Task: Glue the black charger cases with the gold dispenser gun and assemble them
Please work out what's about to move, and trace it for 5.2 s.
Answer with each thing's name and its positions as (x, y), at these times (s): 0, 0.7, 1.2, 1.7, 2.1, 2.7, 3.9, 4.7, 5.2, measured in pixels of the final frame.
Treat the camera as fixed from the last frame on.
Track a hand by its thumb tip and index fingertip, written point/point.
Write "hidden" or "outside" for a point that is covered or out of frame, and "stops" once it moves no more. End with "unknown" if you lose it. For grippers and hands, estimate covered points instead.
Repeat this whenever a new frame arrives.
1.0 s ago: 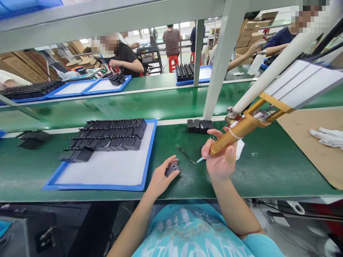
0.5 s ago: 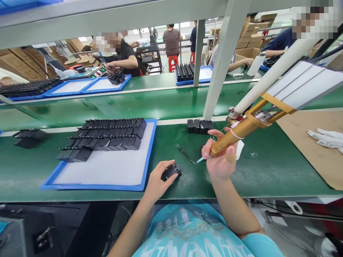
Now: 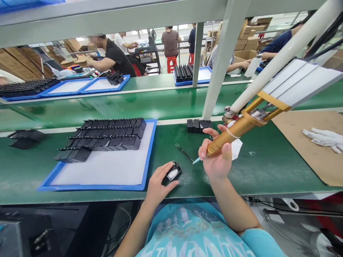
gold dispenser gun: (240, 126) (236, 129) (234, 129) (231, 130) (232, 127) (239, 127) (244, 126) (240, 126) (237, 132)
black charger case: (172, 174) (177, 173) (177, 172) (184, 171) (179, 167) (177, 167) (175, 167) (167, 170) (83, 152)
left hand: (175, 176)/(174, 164) (181, 174)/(178, 164) (181, 173)/(179, 163) (188, 171)/(187, 161) (183, 170)/(181, 160) (181, 168)/(184, 160) (168, 157)/(176, 156) (165, 166)/(170, 158) (98, 150)/(91, 146)
right hand: (227, 142)/(220, 129) (217, 145)/(206, 138) (223, 147)/(207, 128) (220, 149)/(203, 139) (226, 147)/(207, 128) (231, 142)/(216, 125) (234, 141)/(224, 129) (235, 141)/(225, 126) (237, 142)/(226, 126)

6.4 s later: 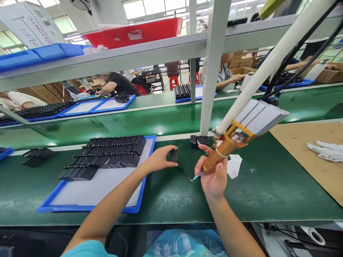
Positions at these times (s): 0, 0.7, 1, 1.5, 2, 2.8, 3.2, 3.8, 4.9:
gold dispenser gun: (224, 148) (227, 147) (227, 147) (227, 146) (228, 147) (221, 150) (221, 150) (215, 150) hidden
black charger case: (174, 155) (172, 191) (171, 192) (171, 192) (172, 191) (176, 190) (176, 190) (181, 188) (174, 183)
left hand: (178, 165)/(179, 149) (172, 181)/(176, 183) (174, 185)/(178, 183) (179, 198)/(176, 176) (169, 189)/(166, 176) (181, 194)/(177, 184) (181, 194)/(177, 182) (187, 191)/(185, 179) (183, 183)/(183, 169)
right hand: (219, 162)/(214, 151) (217, 163)/(212, 152) (217, 163)/(213, 153) (216, 162)/(213, 152) (215, 163)/(213, 152) (211, 167)/(200, 150) (214, 166)/(200, 151) (207, 166)/(195, 151) unknown

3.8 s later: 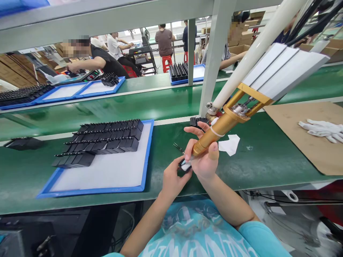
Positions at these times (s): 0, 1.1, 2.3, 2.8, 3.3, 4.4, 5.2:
gold dispenser gun: (223, 124) hidden hidden hidden (226, 131) (236, 123) (237, 122)
black charger case: (184, 166) (175, 163) (183, 164) (188, 166) hidden (157, 173) (166, 164)
left hand: (189, 169)/(187, 158) (185, 162)/(184, 150) (190, 163)/(190, 158) (192, 163)/(187, 161) (185, 164)/(182, 156) (150, 169)/(157, 157) (173, 165)/(164, 147)

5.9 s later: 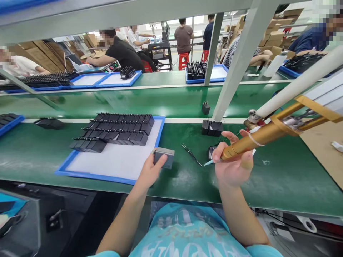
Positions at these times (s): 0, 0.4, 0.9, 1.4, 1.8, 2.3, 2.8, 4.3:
gold dispenser gun: (265, 133) (266, 134) (264, 138) (261, 136) (262, 137) (255, 139) (263, 138) (266, 136)
black charger case: (164, 158) (159, 168) (144, 155) (103, 144) (105, 145) stops
black charger case: (206, 108) (206, 108) (206, 108) (206, 108) (206, 108) (174, 105) (175, 164) (176, 175)
left hand: (167, 154)/(167, 153) (149, 163)/(165, 160) (148, 154)/(144, 150) (111, 145)/(100, 134) (116, 135)/(96, 120) (179, 109)/(171, 103) (174, 172)/(171, 156) (182, 180)/(177, 159)
right hand: (249, 151)/(242, 133) (250, 151)/(241, 133) (252, 151)/(242, 132) (246, 149)/(241, 132) (246, 151)/(241, 133) (242, 151)/(238, 137) (244, 152)/(242, 138) (240, 151)/(239, 139)

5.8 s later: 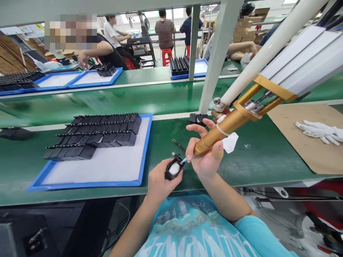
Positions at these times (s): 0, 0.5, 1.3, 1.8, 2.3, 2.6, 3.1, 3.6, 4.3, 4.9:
gold dispenser gun: (230, 124) (226, 123) (232, 119) (236, 119) (238, 120) (239, 119) (240, 120) (237, 121) stops
black charger case: (174, 168) (180, 165) (172, 163) (173, 164) (179, 161) (172, 163) (164, 169) (113, 154) (94, 151) (94, 151)
black charger case: (193, 119) (193, 119) (193, 119) (193, 119) (193, 119) (193, 119) (193, 119) (193, 119) (193, 119) (171, 156)
left hand: (179, 170)/(174, 161) (185, 164)/(181, 155) (170, 161)/(171, 152) (178, 163)/(178, 160) (179, 163)/(178, 159) (165, 152)/(169, 153) (157, 158)/(164, 158) (121, 154)/(114, 145) (172, 129)/(173, 113) (173, 166)/(176, 148)
right hand: (220, 140)/(205, 124) (213, 141)/(198, 129) (229, 136)/(211, 119) (230, 135)/(216, 120) (231, 135)/(219, 122) (231, 134)/(221, 121) (232, 133)/(221, 120) (232, 134)/(222, 119) (228, 134)/(222, 121) (226, 137)/(223, 123)

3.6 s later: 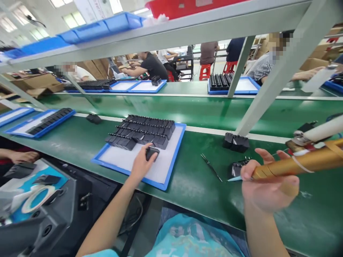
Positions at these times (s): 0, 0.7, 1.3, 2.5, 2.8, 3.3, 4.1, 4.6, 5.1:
gold dispenser gun: (308, 161) (306, 161) (309, 162) (304, 161) (311, 162) (311, 161) (317, 162) (317, 162) (312, 159)
black charger case: (152, 153) (139, 145) stops
black charger case: (228, 141) (228, 141) (201, 172) (203, 180) (198, 181) (199, 181) (192, 179) (189, 169) (219, 165)
left hand: (156, 154)/(152, 144) (206, 144)/(210, 128) (200, 182)/(206, 165) (205, 188)/(202, 174) (200, 187)/(198, 174) (205, 182)/(207, 174) (190, 164)/(197, 162) (182, 157)/(190, 152) (209, 151)/(214, 144)
right hand: (299, 177)/(280, 152) (291, 174)/(280, 154) (288, 177)/(282, 158) (285, 178)/(262, 151) (289, 176)/(269, 152) (290, 174)/(271, 153) (297, 176)/(281, 154) (261, 170)/(305, 161) (235, 177)/(318, 173)

